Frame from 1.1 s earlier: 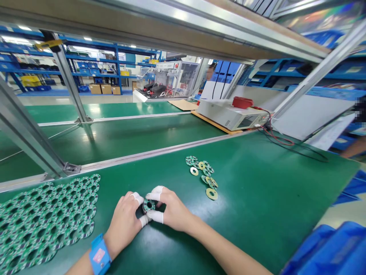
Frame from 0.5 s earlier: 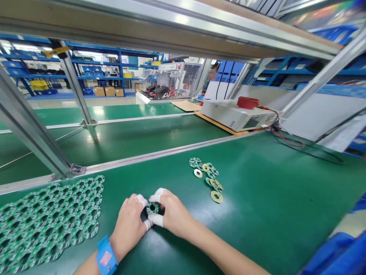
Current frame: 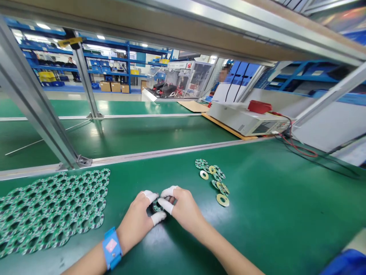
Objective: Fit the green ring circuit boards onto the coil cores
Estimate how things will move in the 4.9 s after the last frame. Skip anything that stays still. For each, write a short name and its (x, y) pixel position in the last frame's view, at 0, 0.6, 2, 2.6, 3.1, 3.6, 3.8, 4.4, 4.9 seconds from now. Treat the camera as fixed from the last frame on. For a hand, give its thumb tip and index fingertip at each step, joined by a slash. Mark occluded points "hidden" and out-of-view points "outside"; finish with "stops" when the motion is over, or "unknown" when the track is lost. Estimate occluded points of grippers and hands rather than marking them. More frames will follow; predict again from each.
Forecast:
green ring circuit board: (157, 206) (146, 213) (157, 210) (143, 215) (154, 217) (52, 183) (2, 166) stops
black and red coil core: (156, 209) (145, 215) (157, 213) (140, 218) (151, 217) (53, 185) (3, 169) stops
black and red coil core: hidden hidden hidden hidden (176, 242) (164, 210) (161, 202) (159, 204) (160, 208)
left hand: (163, 214)/(161, 200) (168, 218)/(164, 213) (162, 226)/(165, 222) (167, 222)/(165, 202) (165, 219)/(165, 215) (124, 143)/(121, 138) (138, 179)/(144, 162) (158, 214)/(160, 184) (155, 213)/(164, 186)
right hand: (163, 199)/(160, 202) (168, 206)/(165, 210) (168, 216)/(158, 202) (163, 204)/(164, 209) (157, 245)/(160, 255) unknown

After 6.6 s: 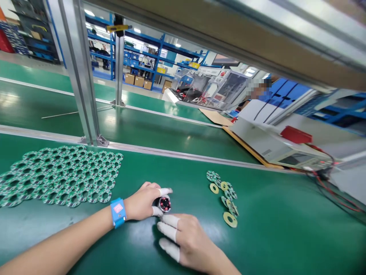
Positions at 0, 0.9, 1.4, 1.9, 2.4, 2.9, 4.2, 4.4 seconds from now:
green ring circuit board: hidden (177, 196) (174, 198) (183, 195) (166, 201) (183, 195) (182, 197) (181, 197)
left hand: (162, 214)/(173, 193) (171, 195)/(170, 204) (168, 192)/(167, 202) (172, 218)/(163, 196) (170, 210)/(158, 201) (170, 210)/(163, 198) (161, 194)/(162, 199) (164, 190)/(161, 195)
right hand: (168, 228)/(163, 226) (178, 194)/(177, 186) (173, 204)/(173, 189) (178, 201)/(177, 191) (164, 208)/(163, 195) (179, 197)/(180, 189) (171, 198)/(168, 200) (181, 193)/(179, 187)

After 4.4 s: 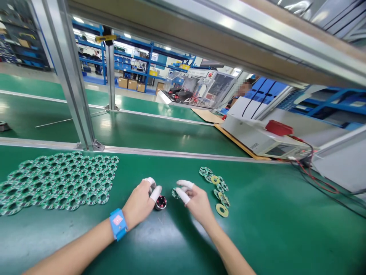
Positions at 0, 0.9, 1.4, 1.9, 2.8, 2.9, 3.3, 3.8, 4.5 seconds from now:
green ring circuit board: (176, 193) (163, 199) stops
left hand: (159, 188)/(156, 193) (167, 209)/(157, 203) (167, 208)/(156, 203) (167, 208)/(157, 203) (163, 209)/(157, 203) (163, 209)/(157, 203) (162, 206)/(156, 203) (157, 205)/(155, 204) (157, 206)/(157, 203)
right hand: (175, 189)/(173, 184) (164, 206)/(160, 193) (162, 206)/(159, 192) (163, 206)/(160, 193) (160, 207)/(159, 193) (160, 207)/(159, 193) (160, 207)/(159, 192) (160, 206)/(158, 192) (159, 209)/(157, 194)

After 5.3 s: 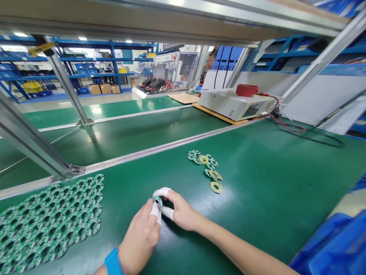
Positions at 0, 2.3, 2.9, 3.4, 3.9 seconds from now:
left hand: (151, 222)/(159, 221) outside outside outside outside

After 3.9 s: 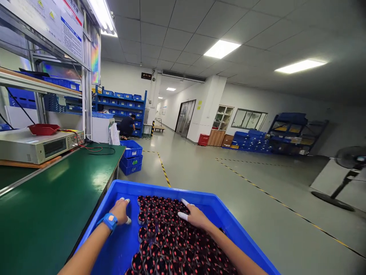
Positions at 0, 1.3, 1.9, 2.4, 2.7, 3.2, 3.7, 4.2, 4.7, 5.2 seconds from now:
bunch of black and red coil cores: (156, 207) (136, 219) (138, 214) (136, 213) (136, 214) (137, 210) (138, 208) (111, 186) hidden hidden
left hand: (127, 224)/(127, 201) (119, 240)/(133, 206) (127, 240)/(129, 200) (129, 235)/(129, 203) (127, 237)/(129, 206) (132, 231)/(128, 203) (131, 231)/(131, 206) (103, 211)/(101, 184) unknown

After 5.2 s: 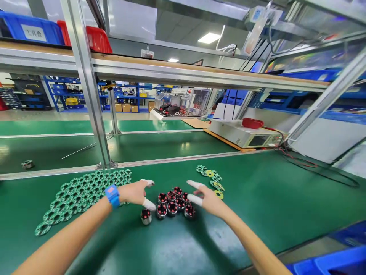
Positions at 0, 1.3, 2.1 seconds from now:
bunch of black and red coil cores: (173, 203) (168, 224) (153, 211)
black and red coil core: hidden (149, 191) (162, 190)
left hand: (155, 213)/(155, 186) (150, 197)/(151, 179) (160, 196)/(163, 181)
right hand: (187, 196)/(185, 182) (161, 206)/(155, 203) (166, 197)/(161, 200)

